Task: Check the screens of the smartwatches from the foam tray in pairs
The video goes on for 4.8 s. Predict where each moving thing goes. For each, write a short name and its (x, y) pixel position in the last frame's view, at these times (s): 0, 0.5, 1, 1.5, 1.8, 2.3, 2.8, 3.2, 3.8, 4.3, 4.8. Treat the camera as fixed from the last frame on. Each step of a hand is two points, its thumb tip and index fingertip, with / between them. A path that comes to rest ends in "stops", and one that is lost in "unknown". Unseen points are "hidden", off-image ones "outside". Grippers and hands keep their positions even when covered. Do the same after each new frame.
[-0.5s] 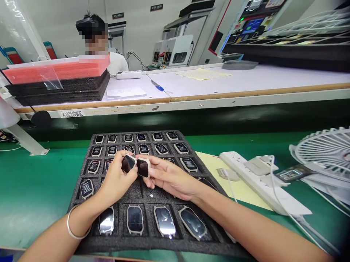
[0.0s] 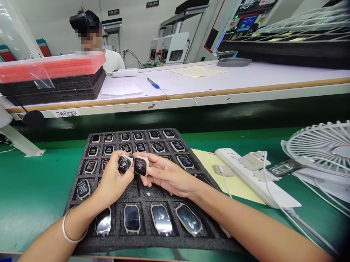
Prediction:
silver square smartwatch: (125, 164) (125, 164) (125, 163) (125, 164) (125, 164) (125, 165) (126, 164) (125, 159) (130, 163) stops
right hand: (146, 169)/(132, 156) (147, 171)/(133, 157) (148, 172)/(134, 157) (149, 172)/(135, 157) (148, 173)/(135, 160) (148, 171)/(135, 158) (148, 172)/(135, 159) (147, 160)/(136, 152) (146, 166)/(140, 155) stops

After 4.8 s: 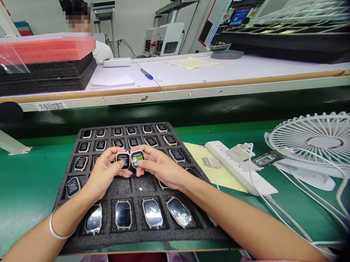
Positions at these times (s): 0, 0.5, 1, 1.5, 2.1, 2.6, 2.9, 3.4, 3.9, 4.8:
silver square smartwatch: (123, 160) (124, 160) (118, 158) (115, 158) (116, 160) (116, 160) (117, 160) (117, 160) (117, 160) (123, 161)

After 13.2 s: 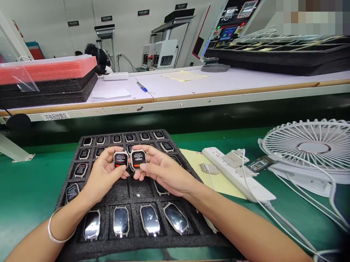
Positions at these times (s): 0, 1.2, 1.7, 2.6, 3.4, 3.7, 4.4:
silver square smartwatch: (121, 160) (125, 162) (123, 158) (122, 158) (99, 65) (88, 18) (95, 49)
silver square smartwatch: (138, 159) (141, 159) (139, 156) (139, 157) (133, 62) (136, 9) (136, 40)
left hand: (130, 166)/(122, 150) (125, 168)/(125, 155) (125, 166)/(122, 147) (127, 168)/(122, 148) (107, 84)/(96, 34) (107, 37)/outside (111, 59)/(90, 17)
right hand: (139, 167)/(133, 149) (139, 168)/(134, 153) (142, 166)/(135, 148) (140, 166)/(135, 148) (140, 44)/(127, 33) outside (140, 2)/(123, 14)

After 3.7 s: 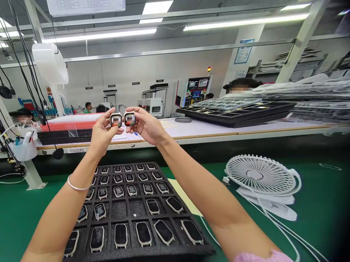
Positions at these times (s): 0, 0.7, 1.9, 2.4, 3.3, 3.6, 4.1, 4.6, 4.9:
silver square smartwatch: (116, 121) (116, 126) (121, 184) stops
silver square smartwatch: (130, 119) (130, 124) (132, 182) stops
left hand: (121, 127)/(116, 109) (122, 131)/(115, 116) (127, 192)/(122, 178) (126, 193)/(122, 179) (127, 192)/(121, 180) (127, 191)/(121, 180) (125, 188)/(121, 183) stops
right hand: (133, 113)/(127, 111) (131, 118)/(126, 117) (133, 190)/(128, 177) (133, 192)/(129, 179) (133, 190)/(129, 178) (133, 185)/(129, 178) (133, 188)/(128, 180) stops

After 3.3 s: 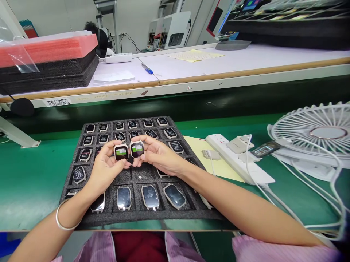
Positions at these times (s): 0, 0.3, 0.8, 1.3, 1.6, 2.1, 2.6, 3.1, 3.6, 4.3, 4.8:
silver square smartwatch: (121, 152) (121, 153) (121, 155) (122, 155) (122, 155) (121, 151) (122, 152) (119, 155) (122, 159) (124, 172) (122, 172)
silver square smartwatch: (137, 149) (138, 150) (137, 151) (137, 152) (138, 151) (138, 149) (140, 150) (142, 150) (139, 148) (144, 170) (143, 171)
silver square smartwatch: (162, 172) (162, 172) (162, 172) (162, 172) (162, 172) (162, 172) (162, 172) (162, 172) (162, 172) (162, 172) (172, 171)
left hand: (130, 160)/(121, 144) (129, 160)/(121, 144) (126, 156)/(122, 147) (126, 155)/(122, 147) (125, 156)/(122, 147) (121, 151)/(120, 141) (119, 150)/(121, 142) (127, 157)/(120, 150) (128, 168)/(124, 152) (139, 175)/(136, 164) (175, 180)/(173, 171)
right hand: (138, 158)/(132, 141) (138, 152)/(133, 142) (138, 157)/(131, 144) (137, 156)/(132, 145) (137, 157)/(132, 145) (138, 156)/(134, 142) (137, 152)/(134, 143) (137, 150)/(136, 144) (143, 155)/(134, 137) (151, 170)/(144, 150) (187, 166)/(190, 164)

